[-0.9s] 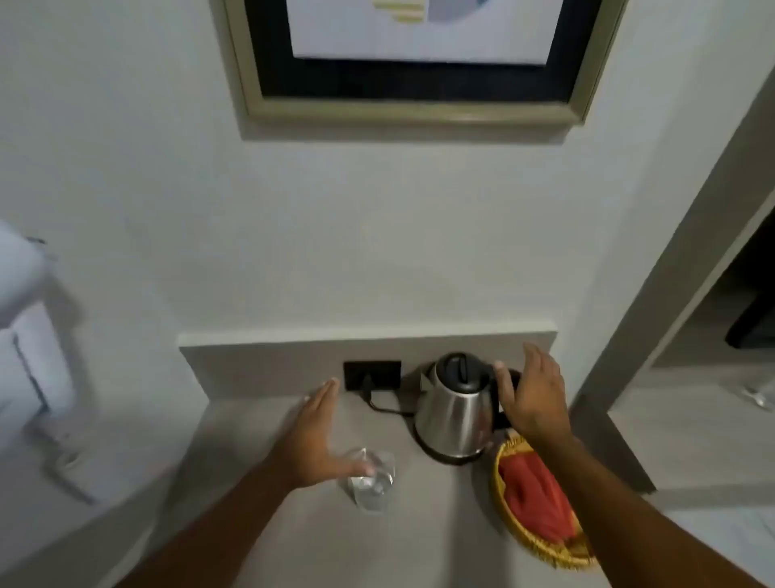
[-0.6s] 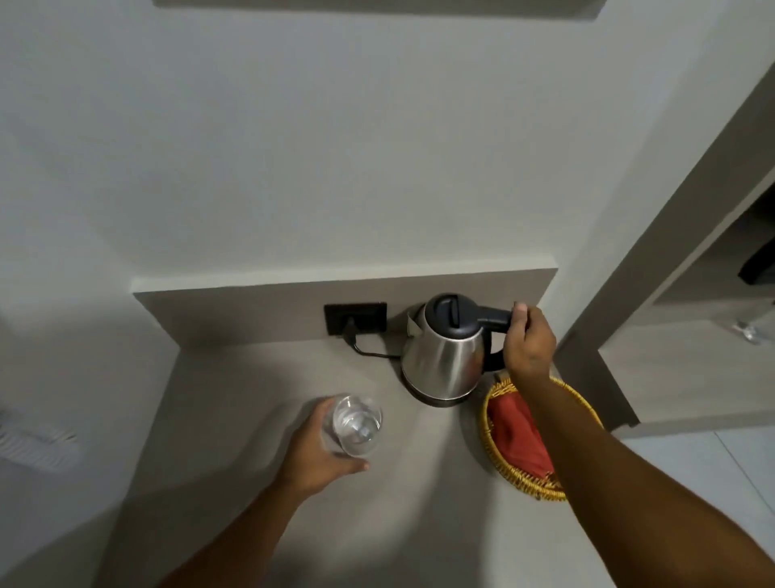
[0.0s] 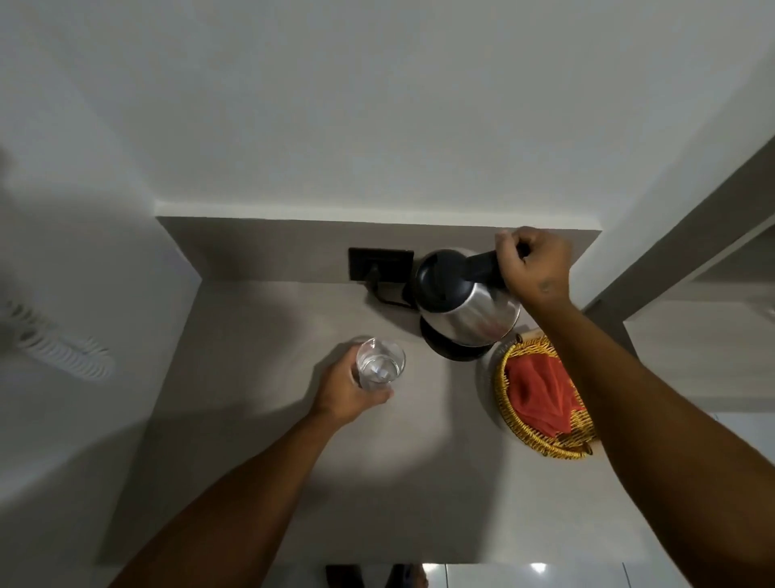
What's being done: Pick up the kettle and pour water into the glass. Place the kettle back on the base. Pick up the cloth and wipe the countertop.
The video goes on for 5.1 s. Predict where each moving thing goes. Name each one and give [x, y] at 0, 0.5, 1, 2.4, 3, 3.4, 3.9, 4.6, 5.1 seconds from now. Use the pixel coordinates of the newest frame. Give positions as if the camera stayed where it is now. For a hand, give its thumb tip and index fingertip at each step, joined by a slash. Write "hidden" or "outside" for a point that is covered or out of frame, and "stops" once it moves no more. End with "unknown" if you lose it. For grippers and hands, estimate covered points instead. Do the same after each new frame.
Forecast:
stainless steel kettle with black handle: [466, 299] [439, 309] [441, 293] [441, 287] [450, 305] [458, 295] [473, 302] stops
red cloth: [541, 392] [541, 392] [541, 392] [541, 392] [541, 392] [541, 392] [541, 392] [533, 369] [442, 385]
left hand: [389, 400]/[377, 350] [387, 397]/[375, 358] [391, 397]/[375, 358] [393, 399]/[376, 360] [394, 400]/[377, 355] [389, 401]/[376, 352] [388, 400]/[375, 355] [382, 402]/[348, 354] [381, 405]/[346, 347]
right hand: [501, 231]/[499, 257] [387, 283]/[414, 290] [372, 288]/[405, 294] [379, 268]/[410, 275] [502, 248]/[499, 260] [521, 257]/[517, 266] [542, 265]/[536, 277] [515, 376]/[540, 358] [424, 398]/[444, 368]

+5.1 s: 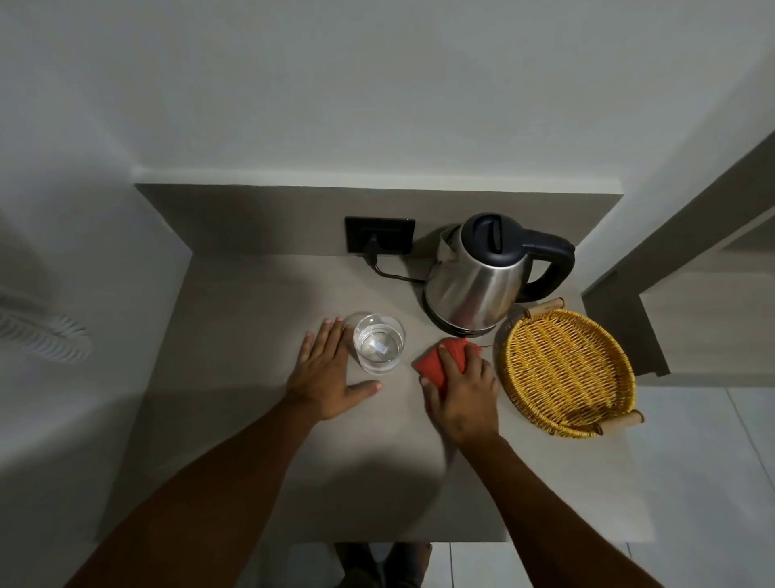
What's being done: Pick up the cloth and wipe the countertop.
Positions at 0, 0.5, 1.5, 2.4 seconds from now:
clear drinking glass: [378, 342] [377, 329] [332, 329] [371, 349]
red cloth: [444, 363] [408, 391] [388, 338] [459, 349]
left hand: [381, 383]/[344, 323] [400, 356]/[373, 310] [360, 355]/[329, 309] [397, 378]/[372, 329]
right hand: [425, 376]/[447, 345] [387, 417]/[400, 381] [374, 357]/[385, 328] [444, 360]/[468, 339]

